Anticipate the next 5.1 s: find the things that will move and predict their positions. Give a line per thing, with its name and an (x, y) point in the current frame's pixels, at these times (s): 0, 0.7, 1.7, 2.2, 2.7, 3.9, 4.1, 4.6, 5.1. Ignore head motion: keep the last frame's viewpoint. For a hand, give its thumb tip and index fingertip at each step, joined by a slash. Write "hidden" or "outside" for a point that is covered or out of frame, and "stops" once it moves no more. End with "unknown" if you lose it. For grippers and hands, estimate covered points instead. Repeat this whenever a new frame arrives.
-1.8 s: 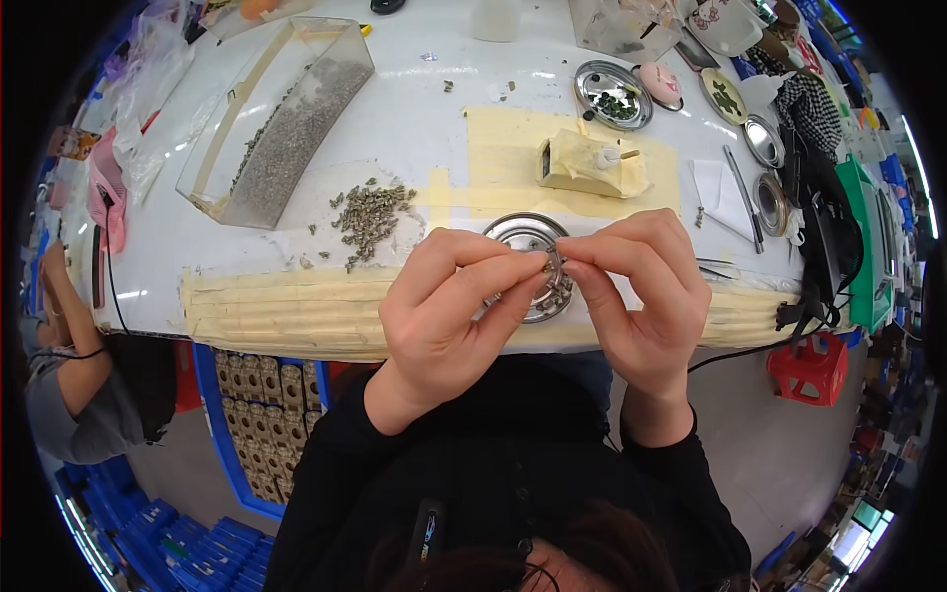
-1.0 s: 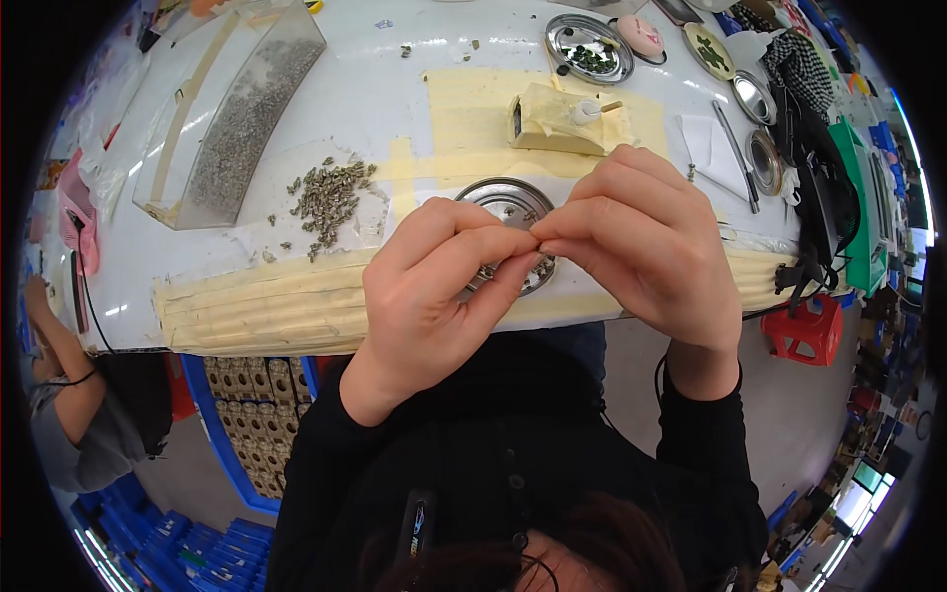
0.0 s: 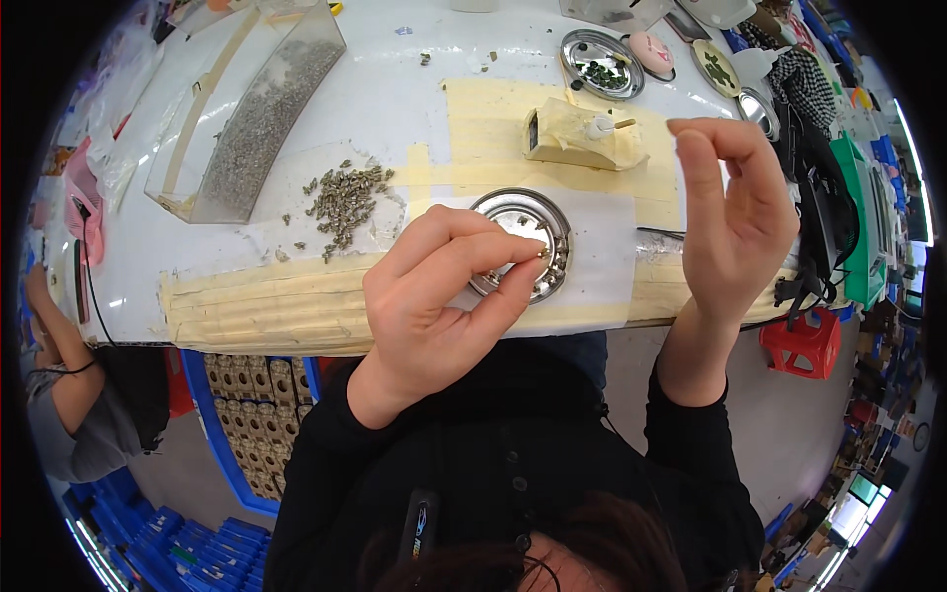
glue needle with tan handle: (624, 123) (608, 109) (630, 203) (604, 214) (599, 215) (658, 178) (679, 127) (625, 124) (625, 124)
right hand: (658, 140)/(666, 131) (615, 116)/(624, 111) (642, 191)/(636, 192) (607, 198)/(610, 202) (601, 200)/(604, 203) (670, 161)/(654, 163) (689, 117)/(688, 122) (590, 219)/(594, 209) (548, 251)/(557, 251)

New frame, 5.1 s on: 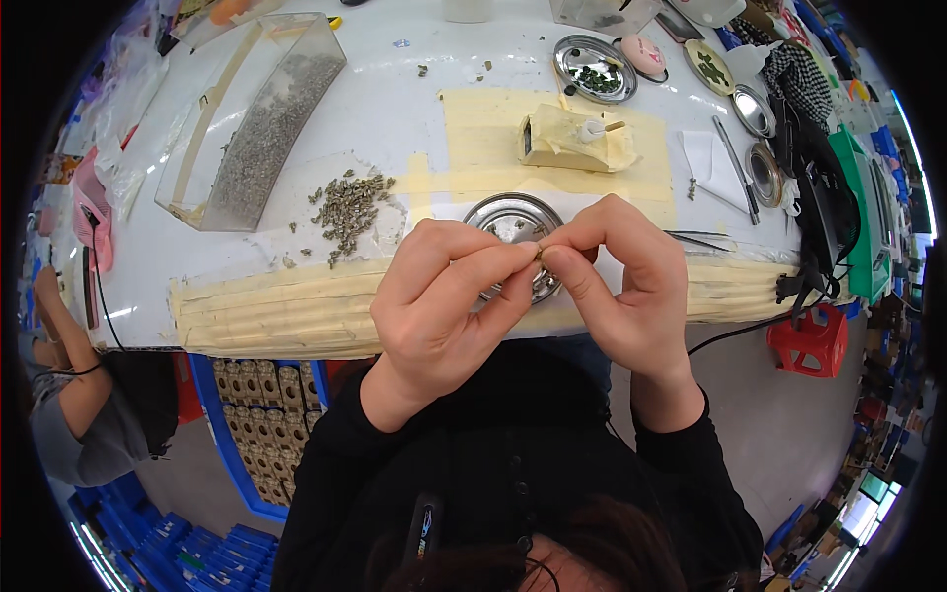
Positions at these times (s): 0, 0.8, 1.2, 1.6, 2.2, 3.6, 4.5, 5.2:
small metal jewelry piece: (540, 255) (545, 270) (537, 249) (539, 249) (539, 251) (548, 276) (540, 260) (534, 255)
right hand: (545, 253)/(554, 253) (544, 261)/(546, 270) (545, 242)/(553, 242) (548, 245)/(555, 245) (551, 244)/(555, 248) (540, 270)/(545, 267) (543, 265)/(551, 255) (543, 278)/(552, 254)

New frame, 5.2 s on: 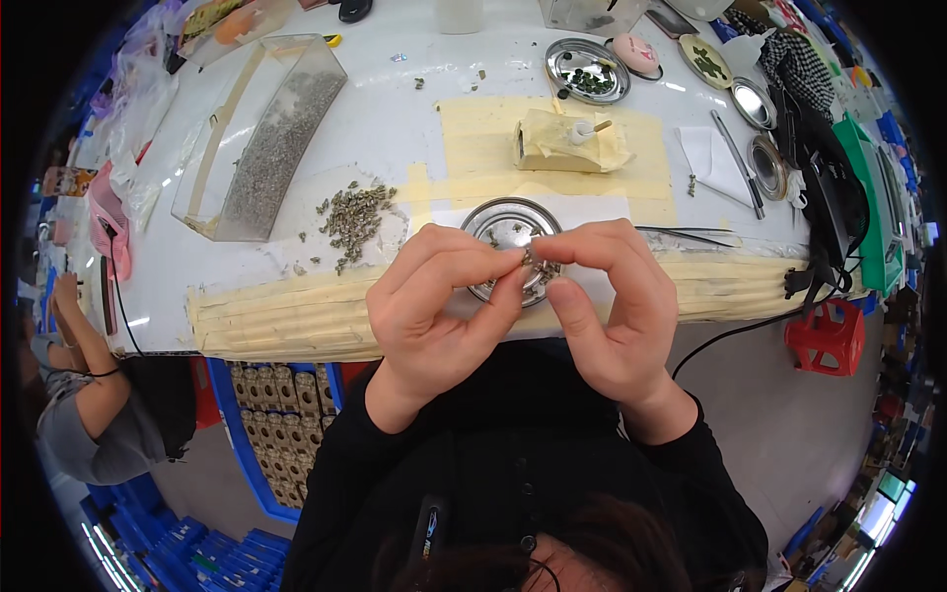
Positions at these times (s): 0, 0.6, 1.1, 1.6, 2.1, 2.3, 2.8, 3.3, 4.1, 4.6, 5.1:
glue needle with tan handle: (602, 126) (602, 126) (602, 126) (602, 126) (602, 126) (602, 126) (602, 126) (607, 123) (589, 223) (594, 221) (650, 129)
right hand: (538, 280)/(545, 255) (542, 269)/(550, 262) (545, 263)/(553, 261) (543, 264)/(552, 260) (547, 262)/(556, 260) (545, 263)/(554, 261) (625, 150)/(636, 131) (620, 122)/(631, 120) (604, 205)/(595, 206) (597, 201)/(600, 207) (647, 118)/(663, 129)

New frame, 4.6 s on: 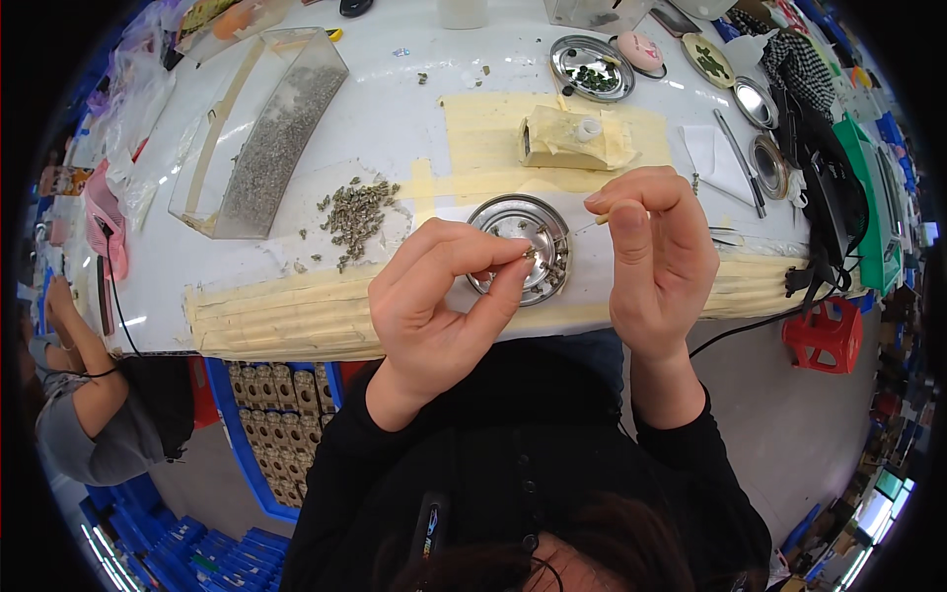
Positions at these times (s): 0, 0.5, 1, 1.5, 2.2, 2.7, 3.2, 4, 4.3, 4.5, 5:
small metal jewelry piece: (531, 253) (529, 252) (528, 256) (528, 254) (533, 261) (536, 268) (534, 262) (535, 258) (535, 257) (550, 279) (541, 263)
glue needle with tan handle: (602, 219) (658, 128) (610, 123) stops
left hand: (516, 261)/(514, 243) (516, 262)/(513, 244) (512, 263)/(510, 243) (515, 264)/(513, 244) (517, 271)/(516, 248) (518, 274)/(517, 251) (519, 271)/(519, 248) (519, 268)/(519, 247) (521, 264)/(521, 246) (528, 282)/(532, 261) (520, 273)/(522, 252)
right hand: (605, 199)/(607, 205) (654, 116)/(670, 128) (564, 208)/(575, 206) (538, 249)/(552, 250) (530, 263)/(540, 257) (532, 258)/(542, 262) (535, 255)/(543, 262) (538, 258)/(548, 251) (540, 253)/(550, 247) (540, 267)/(548, 265) (538, 262)/(545, 258)

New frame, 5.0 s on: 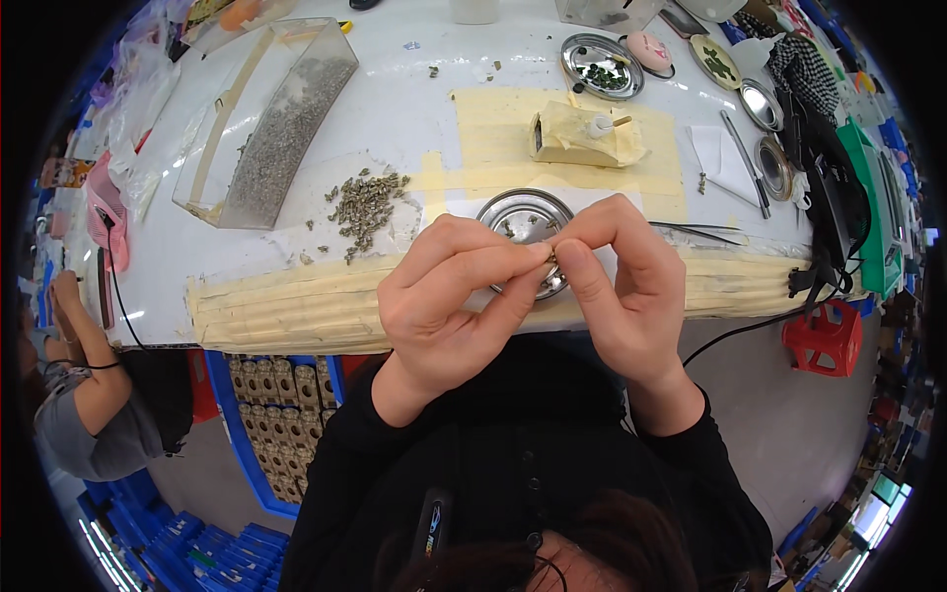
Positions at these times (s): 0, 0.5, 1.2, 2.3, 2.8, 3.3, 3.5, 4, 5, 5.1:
small metal jewelry piece: (552, 258) (542, 247) (533, 258) (529, 249) (530, 262) (531, 270) (522, 267) (517, 268) (525, 272) (527, 265)
left hand: (530, 267)/(533, 245) (525, 256)/(528, 238) (517, 266)/(522, 247) (515, 259)/(517, 242) (516, 272)/(517, 252) (518, 278)/(523, 260) (512, 275)/(512, 257) stops
right hand: (549, 256)/(556, 253) (550, 248)/(558, 237) (541, 253)/(557, 256) (542, 248)/(552, 243) (537, 262)/(541, 257) (537, 269)/(544, 263) (532, 268)/(537, 265) (533, 264)/(537, 262) (535, 270)/(544, 265) (539, 269)/(551, 264)

